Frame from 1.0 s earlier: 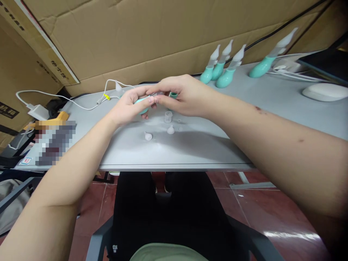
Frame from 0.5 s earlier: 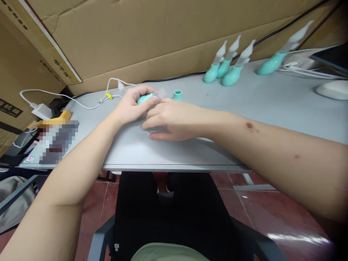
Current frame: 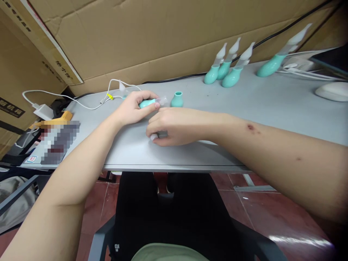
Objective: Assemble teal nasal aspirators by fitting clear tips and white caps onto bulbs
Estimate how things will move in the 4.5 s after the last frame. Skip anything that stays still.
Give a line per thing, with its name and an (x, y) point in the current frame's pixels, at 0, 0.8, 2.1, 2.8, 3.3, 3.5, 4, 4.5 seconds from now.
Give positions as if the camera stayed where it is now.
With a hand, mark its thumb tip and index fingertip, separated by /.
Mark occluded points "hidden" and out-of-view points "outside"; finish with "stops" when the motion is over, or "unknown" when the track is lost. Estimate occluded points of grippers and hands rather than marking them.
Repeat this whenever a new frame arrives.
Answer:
clear plastic connector cup: (162, 101) (160, 101) (162, 108) (162, 105) (161, 103) (161, 101) stops
white silicone nozzle cap: (153, 136) (165, 90) (160, 99) (162, 94) (162, 94) (163, 90) stops
left hand: (164, 104)/(156, 103) (160, 105)/(154, 105) (162, 109)/(157, 111) (162, 107)/(154, 110) stops
right hand: (158, 135)/(160, 141) (164, 102)/(161, 94) (155, 103)/(161, 97) (160, 96)/(163, 91) (156, 95)/(162, 90) (156, 89)/(165, 84) (153, 88)/(167, 86) (150, 90)/(167, 85)

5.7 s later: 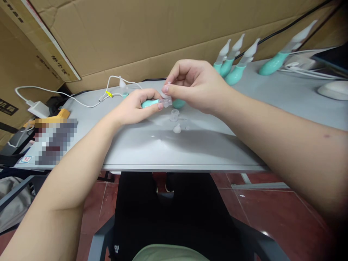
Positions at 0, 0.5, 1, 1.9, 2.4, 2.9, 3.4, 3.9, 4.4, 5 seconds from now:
right hand: (154, 93)/(170, 88) (150, 96)/(169, 90) (155, 95)/(167, 90) (155, 94)/(165, 89) (155, 102)/(164, 92) (156, 100)/(167, 92) (155, 100)/(169, 90) (158, 99)/(168, 90) (156, 100)/(171, 93) (161, 98)/(167, 88)

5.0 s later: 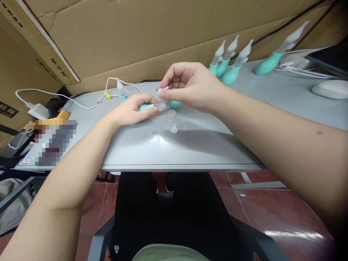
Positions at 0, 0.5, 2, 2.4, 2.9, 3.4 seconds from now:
clear plastic connector cup: (161, 107) (161, 107) (154, 97) (154, 95) (157, 91) (153, 95)
white silicone nozzle cap: (162, 91) (162, 93) (160, 91) (160, 89) (162, 82) (159, 87)
left hand: (161, 109)/(153, 111) (159, 110)/(153, 111) (156, 99)/(150, 103) (161, 94)/(150, 102) (161, 88)/(151, 97) (162, 95)/(148, 98)
right hand: (158, 98)/(164, 89) (154, 90)/(159, 93) (149, 97)/(158, 88) (149, 94)/(160, 85) (154, 86)/(164, 80) (154, 95)/(156, 89)

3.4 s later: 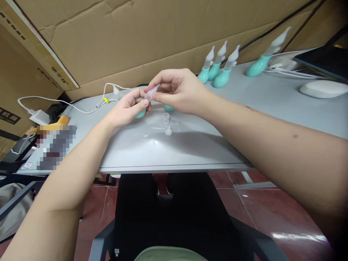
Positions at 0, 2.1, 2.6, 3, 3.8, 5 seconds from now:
clear plastic connector cup: (148, 99) (140, 98) (140, 98) (140, 98) (140, 98) hidden
white silicone nozzle cap: (153, 92) (137, 86) stops
white silicone nozzle cap: (169, 131) (169, 131) (169, 131) (169, 131) (168, 131) (152, 95)
left hand: (155, 99)/(144, 102) (98, 74)/(97, 74) (85, 77)/(107, 81) (99, 78)/(110, 75) (165, 132)/(169, 131) (155, 100)/(140, 105)
right hand: (148, 100)/(150, 94) (155, 97)/(154, 98) (157, 76)/(169, 72) (163, 95)/(168, 98) (187, 129)/(177, 131) (160, 102)/(158, 99)

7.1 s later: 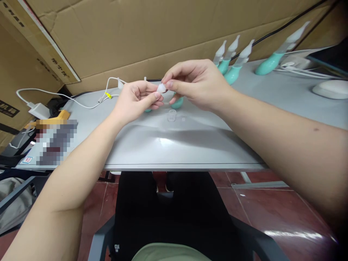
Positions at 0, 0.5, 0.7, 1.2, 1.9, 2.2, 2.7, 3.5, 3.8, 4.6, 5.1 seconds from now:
white silicone nozzle cap: (162, 88) (163, 91) (164, 96) (163, 100) (164, 119) (167, 128) stops
clear plastic connector cup: (172, 115) (172, 115) (172, 115) (172, 115) (172, 115) (172, 115) (171, 116) (167, 113) (166, 110) (168, 103) (167, 102)
left hand: (165, 91)/(160, 93) (168, 96)/(162, 95) (168, 102)/(161, 101) (166, 104)/(163, 103) (153, 118)/(163, 120) (157, 127)/(165, 129) (159, 123)/(160, 124) (160, 114)/(161, 115) (163, 108)/(159, 110) (170, 99)/(160, 103) (170, 98)/(160, 102)
right hand: (154, 88)/(164, 84) (159, 94)/(167, 86) (161, 101)/(167, 90) (163, 105)/(166, 96) (182, 100)/(182, 104) (178, 112)/(171, 108) (179, 117)/(170, 116) (189, 117)/(190, 123) (174, 112)/(178, 111) (162, 104)/(171, 97) (162, 100)/(168, 96)

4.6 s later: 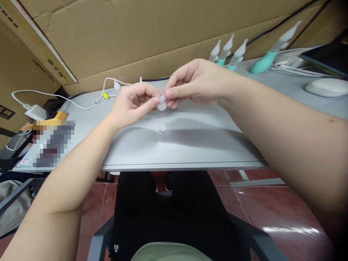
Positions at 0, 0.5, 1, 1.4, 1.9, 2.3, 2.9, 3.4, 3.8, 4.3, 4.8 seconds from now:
clear plastic connector cup: (162, 103) (160, 102) (161, 103) (163, 101) (163, 105) (164, 100) (160, 92) (170, 89) (170, 113) (171, 116) hidden
left hand: (164, 99)/(156, 103) (164, 98)/(156, 102) (163, 98)/(157, 103) (161, 99)/(156, 102) (160, 107)/(157, 106) (158, 99)/(155, 101) (158, 95)/(150, 90) (167, 131)/(166, 124) (160, 129)/(163, 129) (160, 129)/(161, 128) (162, 128)/(161, 123)
right hand: (157, 105)/(166, 97) (157, 100)/(163, 96) (155, 104)/(163, 97) (159, 101)/(162, 95) (161, 106)/(163, 100) (153, 108)/(159, 94) (156, 103)/(156, 89) (164, 98)/(162, 88) (173, 116)/(168, 112) (175, 119)/(169, 119) (175, 82)/(169, 84)

